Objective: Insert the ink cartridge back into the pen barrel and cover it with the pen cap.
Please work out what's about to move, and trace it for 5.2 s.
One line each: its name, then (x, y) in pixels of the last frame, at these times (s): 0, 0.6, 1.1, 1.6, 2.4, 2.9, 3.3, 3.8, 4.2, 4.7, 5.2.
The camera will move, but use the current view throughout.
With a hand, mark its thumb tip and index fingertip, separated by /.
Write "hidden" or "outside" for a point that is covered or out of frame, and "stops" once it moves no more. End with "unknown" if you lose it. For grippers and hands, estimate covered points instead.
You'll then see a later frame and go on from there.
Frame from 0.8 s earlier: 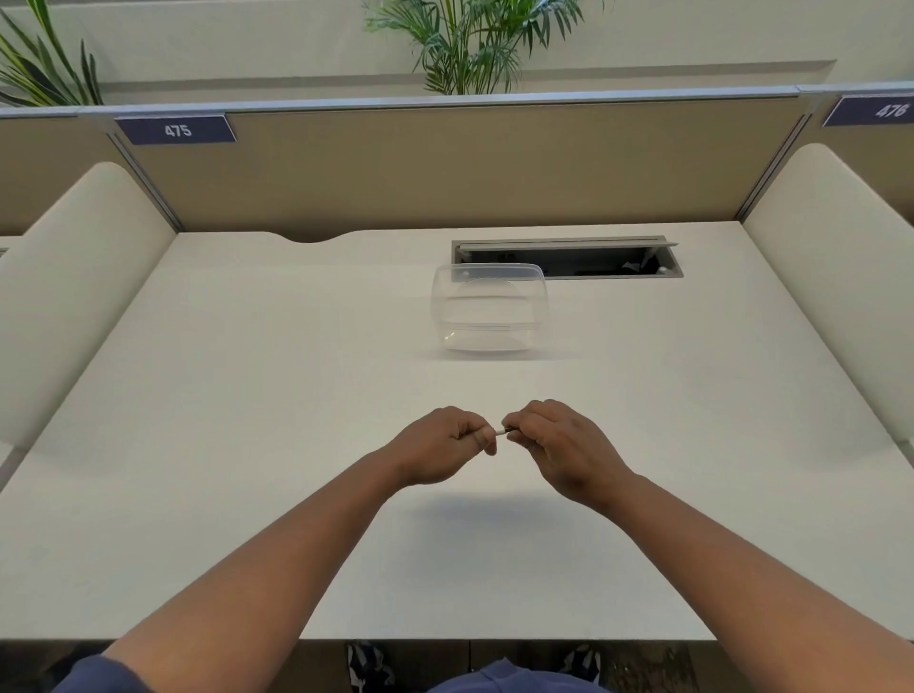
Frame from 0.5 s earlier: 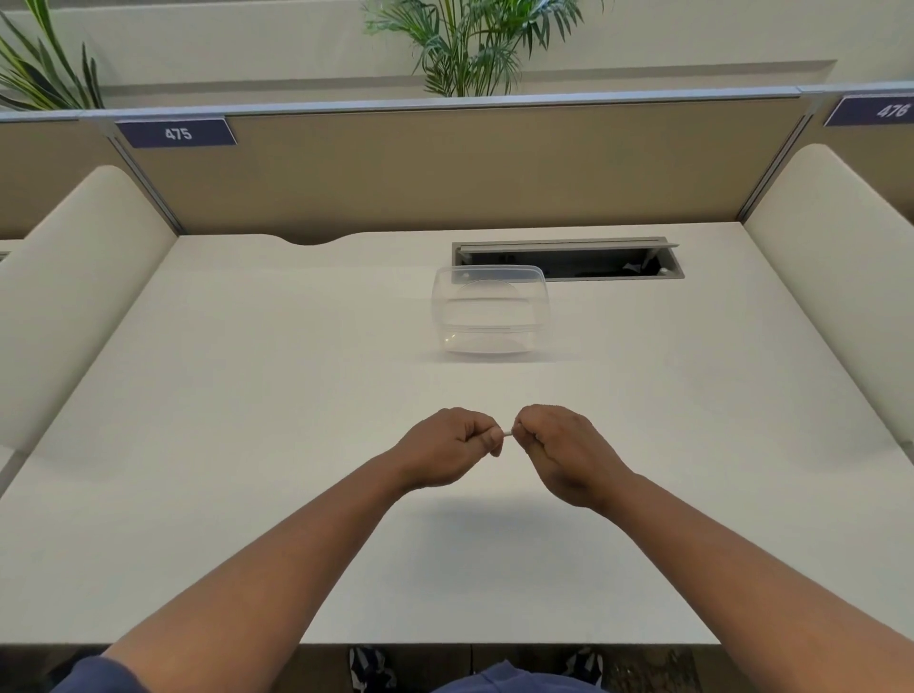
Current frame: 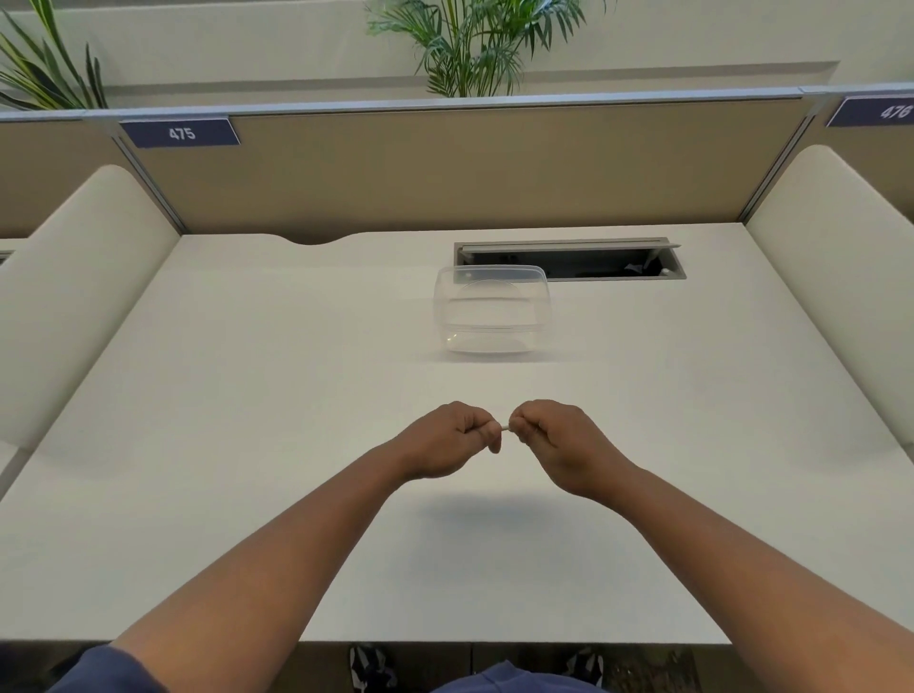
white pen with black cap: (468, 434) (467, 437) (467, 433) (465, 439) (463, 440) (470, 433) (468, 427) (466, 423) (492, 410) (498, 420) (493, 425)
left hand: (497, 424)/(494, 454) (502, 424)/(491, 454) (501, 420)/(490, 451) (502, 429)/(489, 458) (504, 421)/(496, 451) (509, 422)/(496, 455) (511, 423)/(491, 441) (511, 418)/(489, 437) (476, 411)/(480, 415) (447, 428)/(460, 422) (444, 426)/(457, 419)
right hand: (517, 419)/(520, 441) (523, 419)/(525, 433) (520, 418)/(515, 434) (520, 428)/(526, 442) (524, 421)/(515, 412) (526, 422)/(525, 436) (531, 427)/(524, 445) (519, 422)/(519, 420) (547, 413)/(545, 412) (552, 419)/(547, 418) (546, 428)/(539, 428)

